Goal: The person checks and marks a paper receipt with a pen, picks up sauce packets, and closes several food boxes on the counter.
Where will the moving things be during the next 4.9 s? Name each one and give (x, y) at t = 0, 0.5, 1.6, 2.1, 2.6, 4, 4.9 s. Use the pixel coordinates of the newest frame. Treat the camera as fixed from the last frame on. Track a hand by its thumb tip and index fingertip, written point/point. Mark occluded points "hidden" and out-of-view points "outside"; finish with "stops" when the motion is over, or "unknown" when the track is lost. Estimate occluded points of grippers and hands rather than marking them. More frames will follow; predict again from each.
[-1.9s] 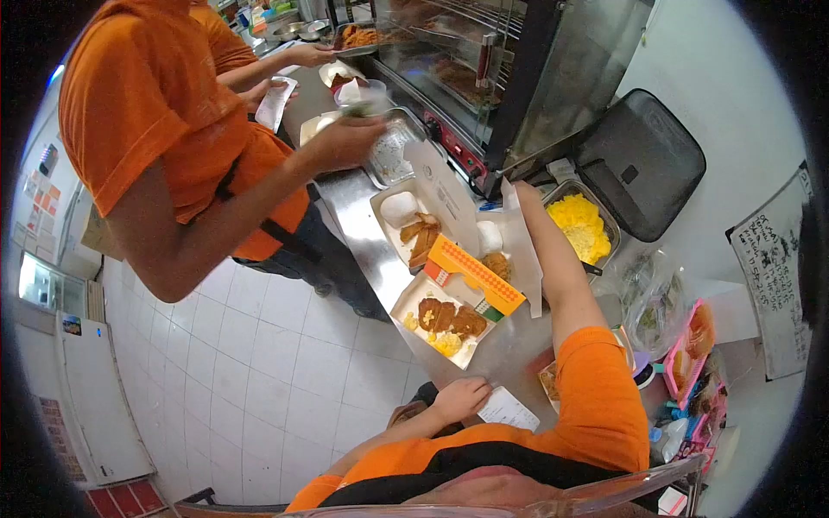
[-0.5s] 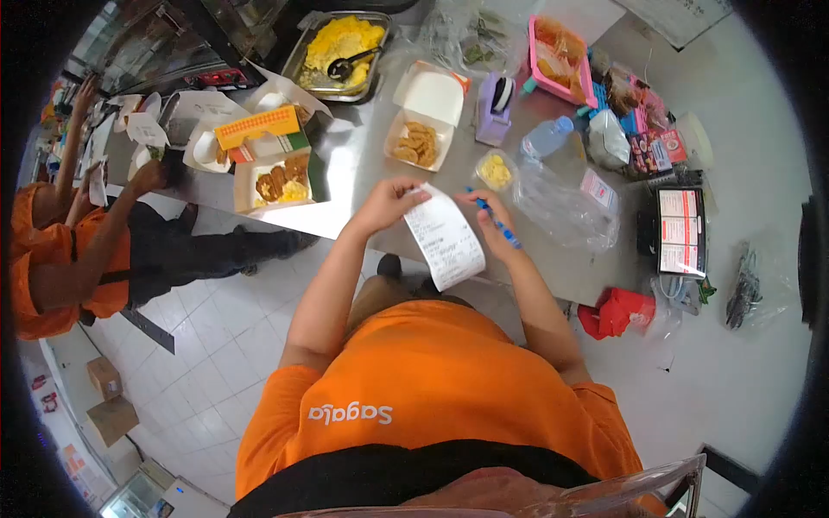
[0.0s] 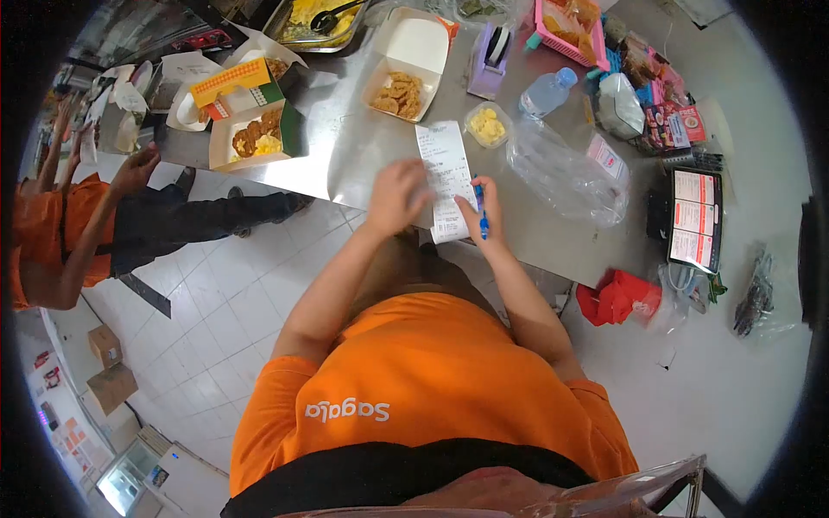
blue pen: (481, 211) (468, 223) (483, 209) (494, 224) (498, 239) hidden hidden
left hand: (427, 191)/(422, 167) (435, 197)/(427, 158) (446, 213)/(439, 161) (446, 204)/(435, 159) (448, 206)/(435, 160) (447, 208)/(428, 158) (446, 210)/(426, 158)
right hand: (457, 198)/(474, 183) (467, 221)/(479, 208) (463, 187)/(467, 190) (472, 201)/(478, 205) (474, 218)/(481, 220) (747, 398)/(732, 421) (738, 405)/(727, 415)

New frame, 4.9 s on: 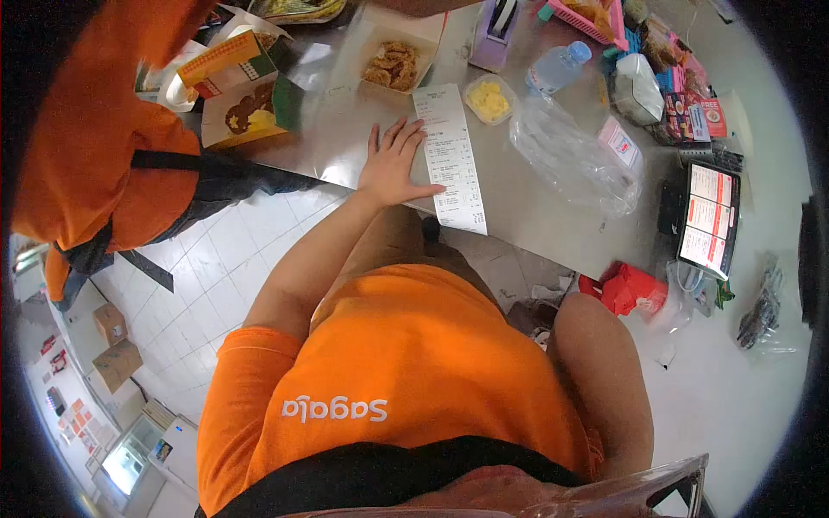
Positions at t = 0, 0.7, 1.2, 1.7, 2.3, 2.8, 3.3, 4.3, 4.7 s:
blue pen: hidden (567, 200) (477, 174) (470, 174) (460, 183) (463, 186) (469, 186) (451, 148) (453, 153)
right hand: (715, 494)/(697, 511) (569, 177)/(553, 168) (461, 151)/(464, 155) (455, 154)/(458, 156) (443, 164)/(448, 164) (450, 165)/(455, 167) (457, 163)/(464, 168) (458, 146)/(443, 127) (465, 151)/(441, 125)

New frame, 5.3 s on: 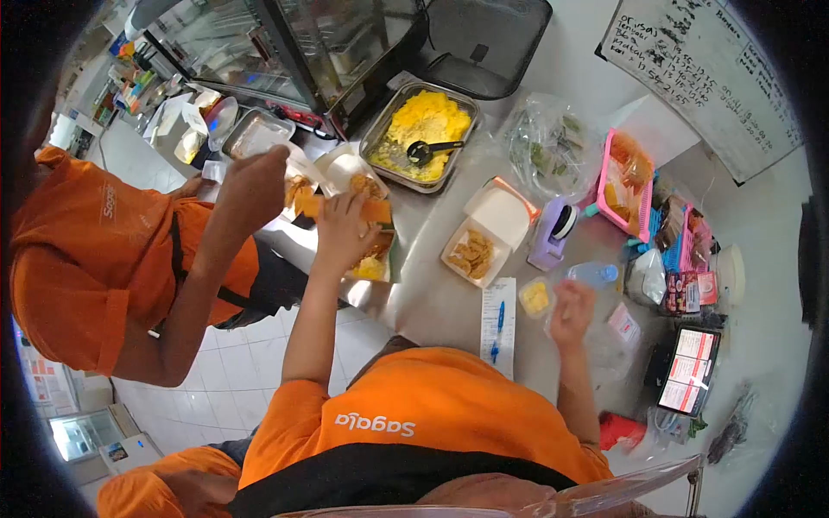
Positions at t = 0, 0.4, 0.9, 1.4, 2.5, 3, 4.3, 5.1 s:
yellow and green food box: (360, 240) (356, 253) (369, 255) (367, 245) (370, 264) (360, 252) (363, 256) (353, 256)
left hand: (375, 228)/(365, 196) (382, 279)/(371, 250) (389, 275)/(378, 246) (390, 290)/(377, 267) (389, 306)/(376, 268) (386, 300)/(374, 264) (388, 305)/(378, 266) (383, 319)/(373, 285)
right hand: (563, 296)/(559, 287) (650, 195)/(649, 191) (628, 178)/(645, 171) (642, 184)/(646, 182) (519, 347)/(520, 337) (641, 196)/(646, 191) (647, 173)/(647, 173) (445, 167)/(444, 164)

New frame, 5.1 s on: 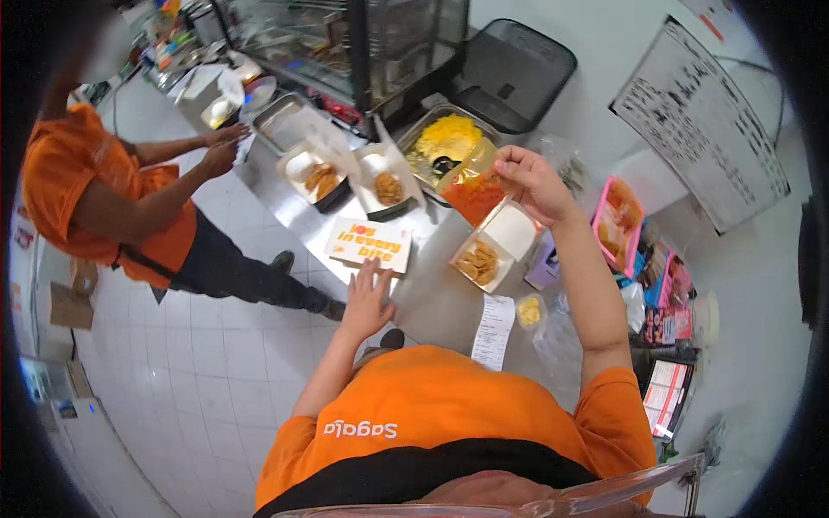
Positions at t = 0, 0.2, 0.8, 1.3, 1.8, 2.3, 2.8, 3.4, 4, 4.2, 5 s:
orange sauce packet: (471, 188) (426, 187) (380, 157) (376, 167) stops
clear packet of greens: hidden hidden hidden hidden (545, 202) (509, 149) (549, 207) (502, 171) (372, 174) (370, 176) (361, 184)
left hand: (392, 306)/(390, 271) (390, 308)/(387, 272) (395, 301)/(391, 270) (397, 293)/(395, 268) (399, 290)/(397, 266) (396, 297)/(394, 270) (400, 298)/(396, 272) (397, 296)/(394, 269) (395, 302)/(390, 274) (394, 302)/(391, 274) (476, 353)/(487, 319)
right hand: (498, 164)/(496, 163) (426, 166)/(429, 167) (381, 135)/(388, 128) (538, 160)/(543, 163) (554, 200)/(557, 194) (521, 138)/(515, 124) (557, 195)/(558, 185) (514, 151)/(516, 141) (374, 156)/(371, 138) (384, 175)/(378, 160) (490, 340)/(501, 324)

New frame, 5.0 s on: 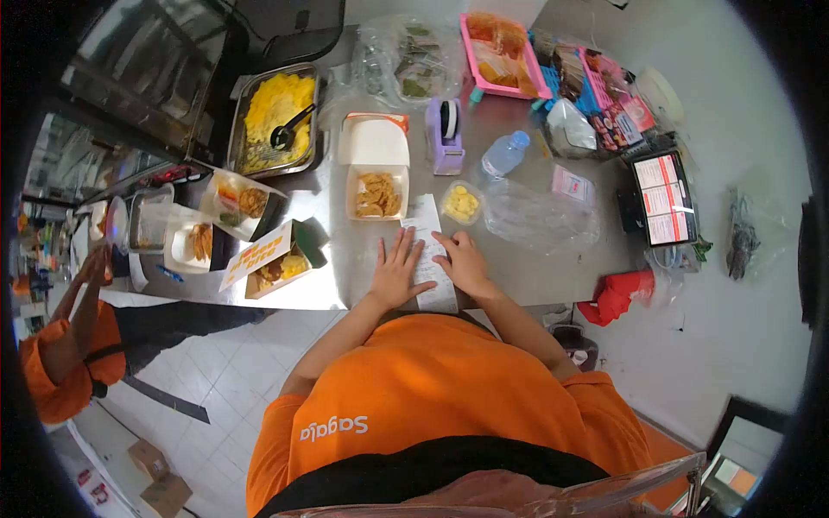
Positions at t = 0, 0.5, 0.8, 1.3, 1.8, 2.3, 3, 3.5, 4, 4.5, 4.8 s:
blue pen: (170, 273) (170, 273) (170, 273) (165, 272) (171, 292) (445, 291) (477, 269) (472, 256) (459, 260) (452, 266) (485, 264)
left hand: (434, 284)/(421, 244) (418, 274)/(414, 245) (351, 293)/(348, 282) (181, 275)/(168, 271) (177, 292)/(171, 299) (435, 325)/(432, 312) (432, 282)/(411, 243) (424, 272)/(413, 243) (425, 273)/(411, 242) (428, 276)/(412, 243) (429, 279)/(411, 243)
right hand: (439, 261)/(438, 238) (435, 264)/(429, 244) (422, 257)/(417, 231) (430, 255)/(421, 232) (433, 252)/(425, 238) (437, 295)/(434, 284) (448, 255)/(455, 259) (443, 244)/(453, 249) (432, 245)/(442, 251) (429, 246)/(440, 253) (461, 246)/(469, 257)

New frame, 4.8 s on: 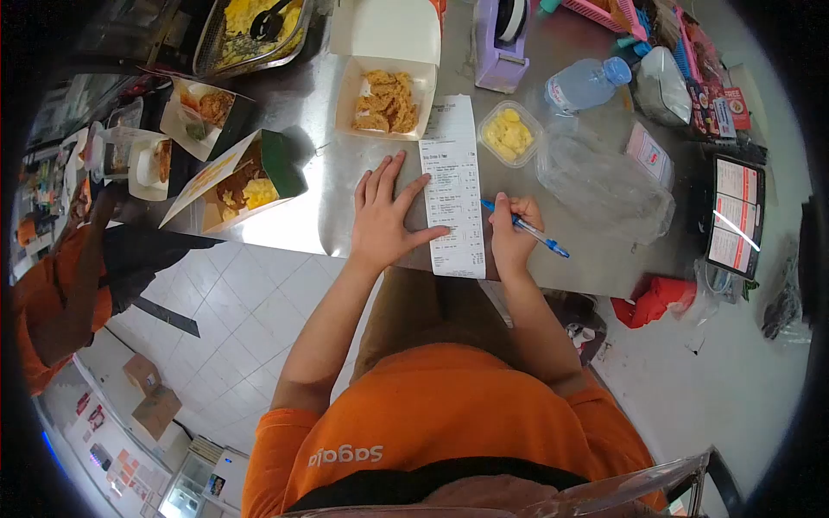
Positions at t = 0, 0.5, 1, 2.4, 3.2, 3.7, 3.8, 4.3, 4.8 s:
blue pen: (525, 228) (507, 227) (515, 216) (694, 8) hidden (191, 331) (212, 286) (208, 242) (234, 240)
dark red sauce packet: hidden hidden hidden (687, 25) hidden (280, 309) (255, 298) (218, 266) (203, 274)
right hand: (497, 196)/(504, 214) (481, 195)/(491, 211) (483, 188)/(493, 207) (698, 19)/(694, 13) unknown

